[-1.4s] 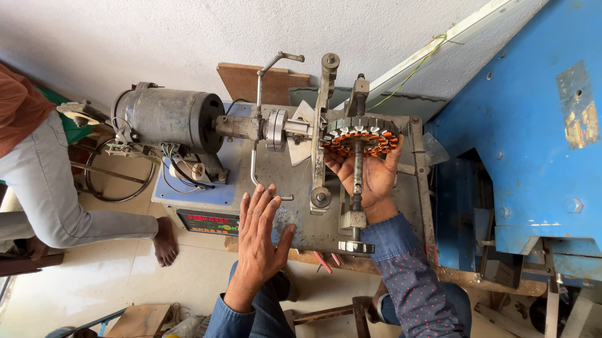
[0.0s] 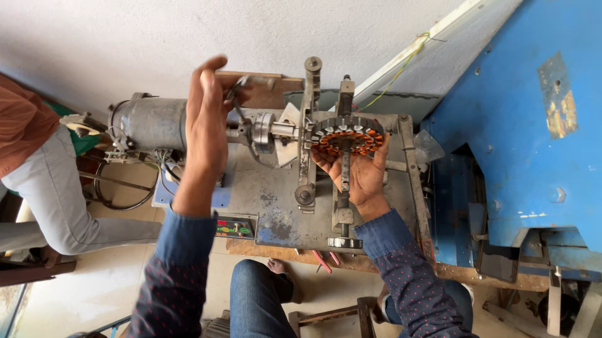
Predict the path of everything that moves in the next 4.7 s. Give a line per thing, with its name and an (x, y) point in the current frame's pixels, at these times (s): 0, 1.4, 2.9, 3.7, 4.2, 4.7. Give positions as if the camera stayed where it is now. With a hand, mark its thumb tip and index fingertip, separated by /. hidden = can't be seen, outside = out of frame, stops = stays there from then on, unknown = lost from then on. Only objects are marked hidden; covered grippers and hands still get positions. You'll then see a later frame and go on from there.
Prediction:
left hand: (208, 81)/(223, 61) (293, 169)/(280, 154) (290, 199)/(294, 182) (293, 205)/(295, 182) (286, 166)/(284, 143) (320, 128)/(319, 118)

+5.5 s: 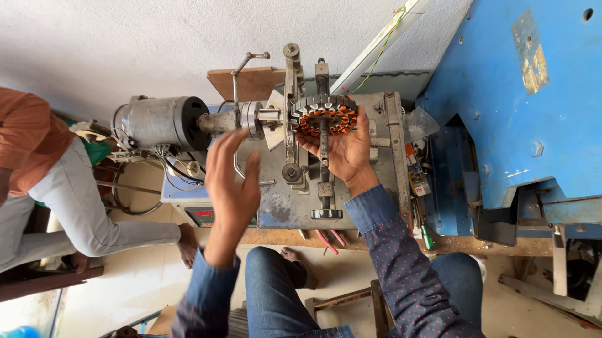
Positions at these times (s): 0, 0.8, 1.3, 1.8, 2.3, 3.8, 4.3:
bent metal winding arm: (235, 119) (235, 120) (236, 120) (239, 117) (249, 113) (230, 124) (232, 120)
copper-wound fan stator: (324, 115) (325, 112) (325, 113) (327, 114) (339, 105) (324, 114) (324, 114)
left hand: (255, 152)/(243, 133) (224, 172)/(220, 158) (239, 149)/(225, 136) (267, 157)/(245, 133) (286, 152)/(253, 138) (268, 143)/(249, 123) (266, 155)/(247, 141)
right hand: (366, 108)/(316, 106) (366, 107)/(318, 102) (366, 108)/(317, 104) (369, 110)/(329, 102) (379, 104)/(331, 101) (364, 108)/(321, 101) (364, 108)/(320, 100)

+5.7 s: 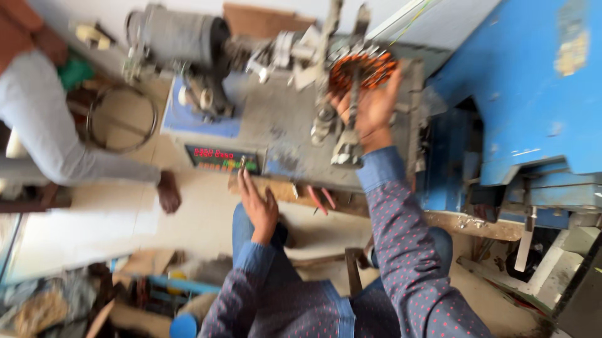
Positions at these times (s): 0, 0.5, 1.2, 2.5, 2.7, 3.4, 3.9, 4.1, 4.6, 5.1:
left hand: (267, 188)/(243, 169) (269, 180)/(263, 171) (305, 151)/(300, 158) stops

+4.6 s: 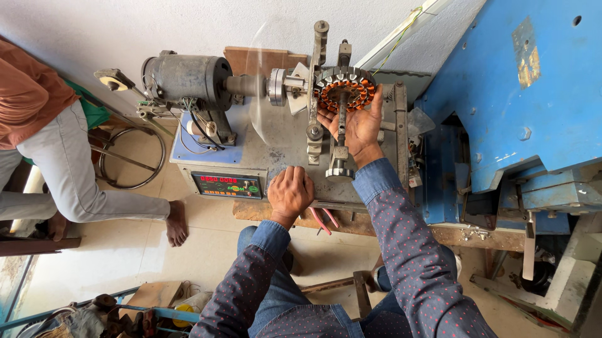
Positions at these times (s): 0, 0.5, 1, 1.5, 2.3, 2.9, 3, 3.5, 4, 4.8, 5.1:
right hand: (383, 92)/(334, 84) (385, 90)/(334, 83) (386, 90)/(334, 84) (387, 91)/(338, 82) (390, 86)/(354, 76) (387, 89)/(362, 68) (386, 91)/(357, 70) (391, 86)/(352, 78) (389, 88)/(344, 82) stops

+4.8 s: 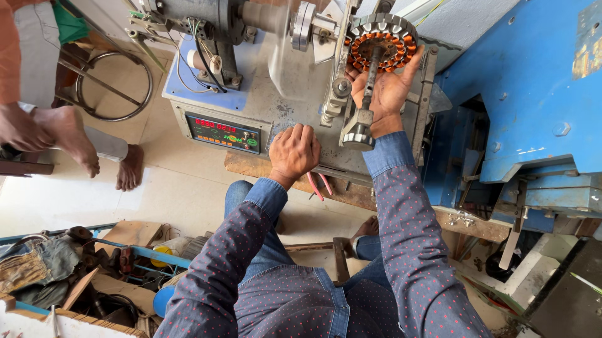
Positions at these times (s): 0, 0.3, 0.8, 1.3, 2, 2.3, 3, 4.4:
copper-wound fan stator: (381, 42) (380, 43) (379, 42) (379, 42) (380, 45) (379, 46) (380, 55) (377, 65)
right hand: (423, 56)/(374, 36) (424, 56)/(373, 35) (422, 57)/(370, 37) (422, 60)/(370, 38) (420, 61)/(366, 40) (421, 61)/(367, 40) (423, 64)/(369, 41) (421, 63)/(365, 47)

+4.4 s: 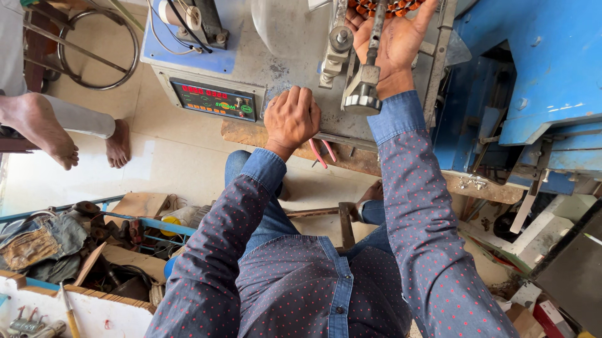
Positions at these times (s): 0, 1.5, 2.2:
copper-wound fan stator: (386, 6) outside outside
left hand: (312, 98)/(306, 103) (311, 98)/(306, 103) (257, 40)/(256, 44)
right hand: (439, 0)/outside (444, 1)/outside outside

